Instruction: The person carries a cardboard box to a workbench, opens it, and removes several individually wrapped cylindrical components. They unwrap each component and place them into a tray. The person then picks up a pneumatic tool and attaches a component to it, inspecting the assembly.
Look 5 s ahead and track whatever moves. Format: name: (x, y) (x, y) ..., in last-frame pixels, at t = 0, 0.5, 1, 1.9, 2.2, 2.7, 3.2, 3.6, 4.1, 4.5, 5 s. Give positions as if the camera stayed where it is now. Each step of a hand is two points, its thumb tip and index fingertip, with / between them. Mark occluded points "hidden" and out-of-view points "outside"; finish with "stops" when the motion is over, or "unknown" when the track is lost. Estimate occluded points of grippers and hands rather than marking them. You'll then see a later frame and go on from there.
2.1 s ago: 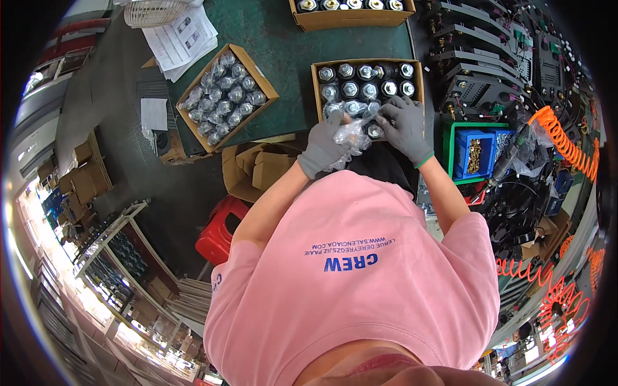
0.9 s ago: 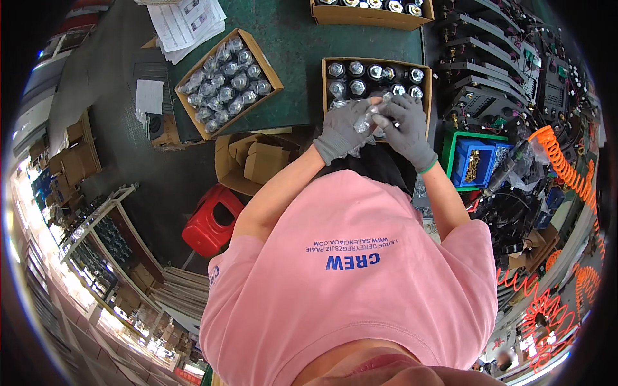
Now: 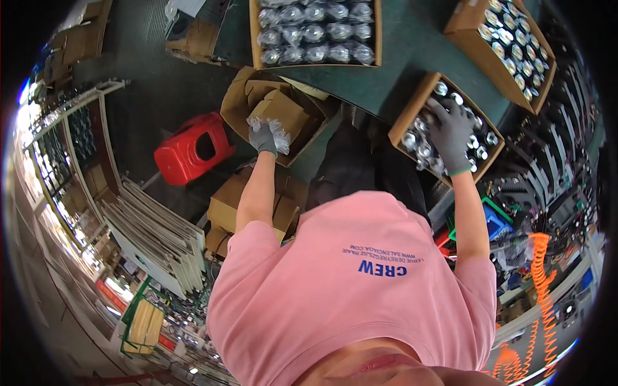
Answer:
bunch of clear plastic wrappers: (270, 135) (265, 111) (283, 103) stops
bunch of clear plastic wrappers: hidden hidden hidden hidden (419, 125) (419, 159) (410, 143) (410, 144) (424, 163) (441, 169) (426, 156)
left hand: (262, 119)/(257, 118) (258, 101)/(255, 106) (243, 90)/(257, 91) (409, 128)/(410, 113) (413, 126)/(413, 113) (409, 158)/(420, 143) (400, 145)/(405, 126) (401, 138)/(401, 132) (416, 148)/(418, 140) (430, 171)/(435, 152) (431, 141)/(428, 134)
right hand: (430, 114)/(429, 102) (438, 115)/(443, 113) (451, 123)/(455, 122) (433, 130)/(433, 124) (424, 147)/(442, 125) (420, 160)/(425, 154) (459, 143)/(462, 138) (441, 171)/(440, 152) (463, 169)/(470, 159) (440, 173)/(445, 159) (429, 155)/(431, 128)

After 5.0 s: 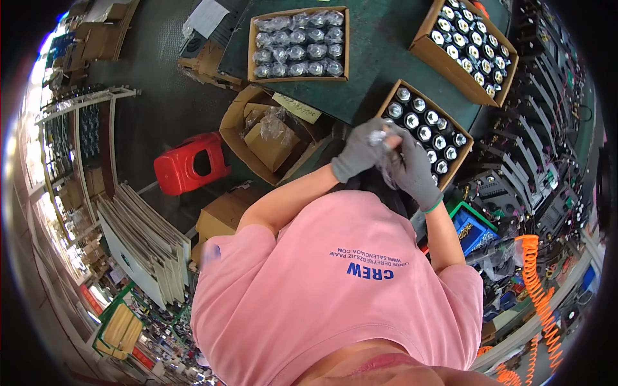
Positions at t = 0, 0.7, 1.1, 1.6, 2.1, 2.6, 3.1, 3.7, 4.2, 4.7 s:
bunch of clear plastic wrappers: (383, 145) (249, 113) (249, 113) (249, 113) (249, 113) (249, 113) (249, 113) (249, 113) (249, 113) hidden
bunch of clear plastic wrappers: hidden hidden hidden hidden (257, 50) (265, 54) (268, 52) (293, 47) (304, 48) (235, 73)
left hand: (395, 140)/(392, 135) (259, 139)/(253, 142) (253, 130)/(257, 142) (223, 108)/(220, 112) (270, 45)/(251, 27) (269, 45)/(262, 45) (268, 41)/(262, 37) (295, 51)/(291, 39) (311, 46)/(300, 26) (243, 68)/(237, 67)
right hand: (392, 152)/(393, 127) (329, 22)/(328, 17) (301, 32)/(293, 24) (272, 29)/(273, 23) (253, 47)/(249, 37) (288, 40)/(287, 38) (319, 31)/(315, 19) (334, 29)/(333, 16) (342, 16)/(345, 11) (348, 43)/(343, 33)

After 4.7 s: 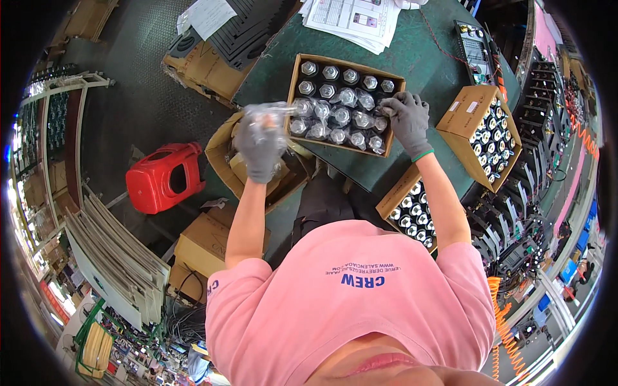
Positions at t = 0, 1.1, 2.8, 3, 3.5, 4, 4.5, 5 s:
bunch of clear plastic wrappers: (267, 124) (254, 149) stops
bunch of clear plastic wrappers: hidden hidden hidden (385, 101) (332, 94) (364, 102) (362, 102) (358, 97)
left hand: (277, 119)/(272, 116) (224, 143)/(217, 142) (378, 97)/(377, 86) (378, 96)/(382, 79) (329, 93)/(339, 93) (361, 106)/(369, 100) (365, 105)/(366, 100) (364, 96)/(363, 89)
right hand: (386, 111)/(385, 99) (388, 105)/(396, 83) (393, 110)/(393, 106) (400, 106)/(403, 102) (390, 106)/(387, 86) (392, 101)/(388, 89) (396, 93)/(389, 86) (394, 96)/(383, 90)

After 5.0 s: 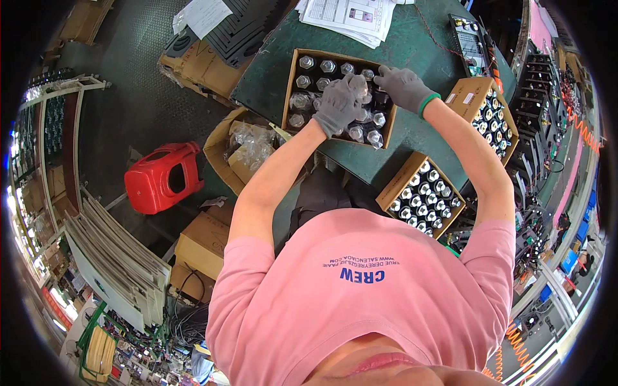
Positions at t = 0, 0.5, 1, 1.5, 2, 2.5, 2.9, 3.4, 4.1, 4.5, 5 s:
bunch of clear plastic wrappers: (355, 90) (339, 103) (355, 120) (352, 124) (348, 123) (345, 146) (346, 144) (349, 140) (343, 187) (334, 205) (349, 158)
left hand: (361, 89)/(361, 83) (341, 73)/(339, 69) (357, 119)/(362, 109) (359, 107)/(348, 102) (349, 105)/(342, 104) (366, 143)/(367, 118) (357, 139)/(357, 133) (373, 131)/(365, 98) (349, 186)/(351, 180) (338, 216)/(341, 203) (355, 163)/(338, 132)
right hand: (391, 89)/(380, 83) (395, 94)/(389, 84) (392, 92)/(390, 85) (378, 114)/(381, 103) (389, 114)/(388, 108) (386, 112)/(383, 108) (381, 124)/(375, 119) (387, 111)/(385, 106) (382, 138)/(385, 133) (380, 123)/(382, 114) (359, 122)/(361, 117)

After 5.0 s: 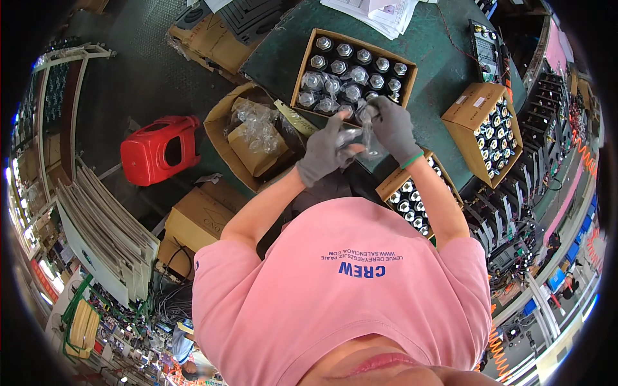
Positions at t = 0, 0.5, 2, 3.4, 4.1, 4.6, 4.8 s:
bunch of clear plastic wrappers: (356, 143) (349, 118) (312, 122) (297, 134) (304, 117) (291, 121) (286, 126)
left hand: (362, 149)/(348, 116) (352, 124)/(349, 108) (321, 123)/(309, 111) (301, 129)/(290, 113) (315, 112)/(306, 103) (286, 112)/(279, 111) (287, 115)/(278, 111)
right hand: (369, 109)/(372, 105) (363, 81)/(368, 70) (319, 85)/(320, 74) (318, 100)/(318, 97) (337, 84)/(339, 74) (335, 91)/(334, 74) (332, 105)/(339, 94)

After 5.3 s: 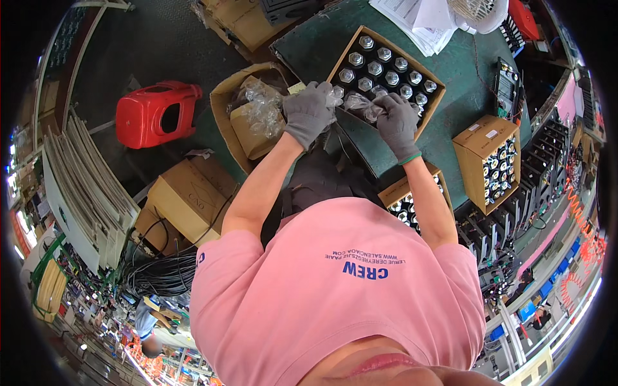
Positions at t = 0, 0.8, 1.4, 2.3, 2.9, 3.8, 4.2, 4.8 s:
bunch of clear plastic wrappers: (330, 101) (350, 131) (295, 139) (273, 114) (260, 113) stops
single clear plastic wrapper: hidden hidden (388, 124) (378, 114) (286, 131) hidden hidden hidden
left hand: (333, 107)/(327, 86) (350, 139)/(346, 124) (300, 137)/(291, 132) (258, 95)/(244, 103) (267, 120)/(281, 110) (400, 114)/(409, 98) (391, 104)/(404, 89) (386, 95)/(404, 90)
right hand: (378, 109)/(376, 104) (380, 91)/(383, 89) (378, 125)/(380, 108) (389, 115)/(394, 116) (289, 137)/(286, 127) (410, 107)/(410, 105) (402, 101)/(401, 99) (388, 104)/(397, 102)

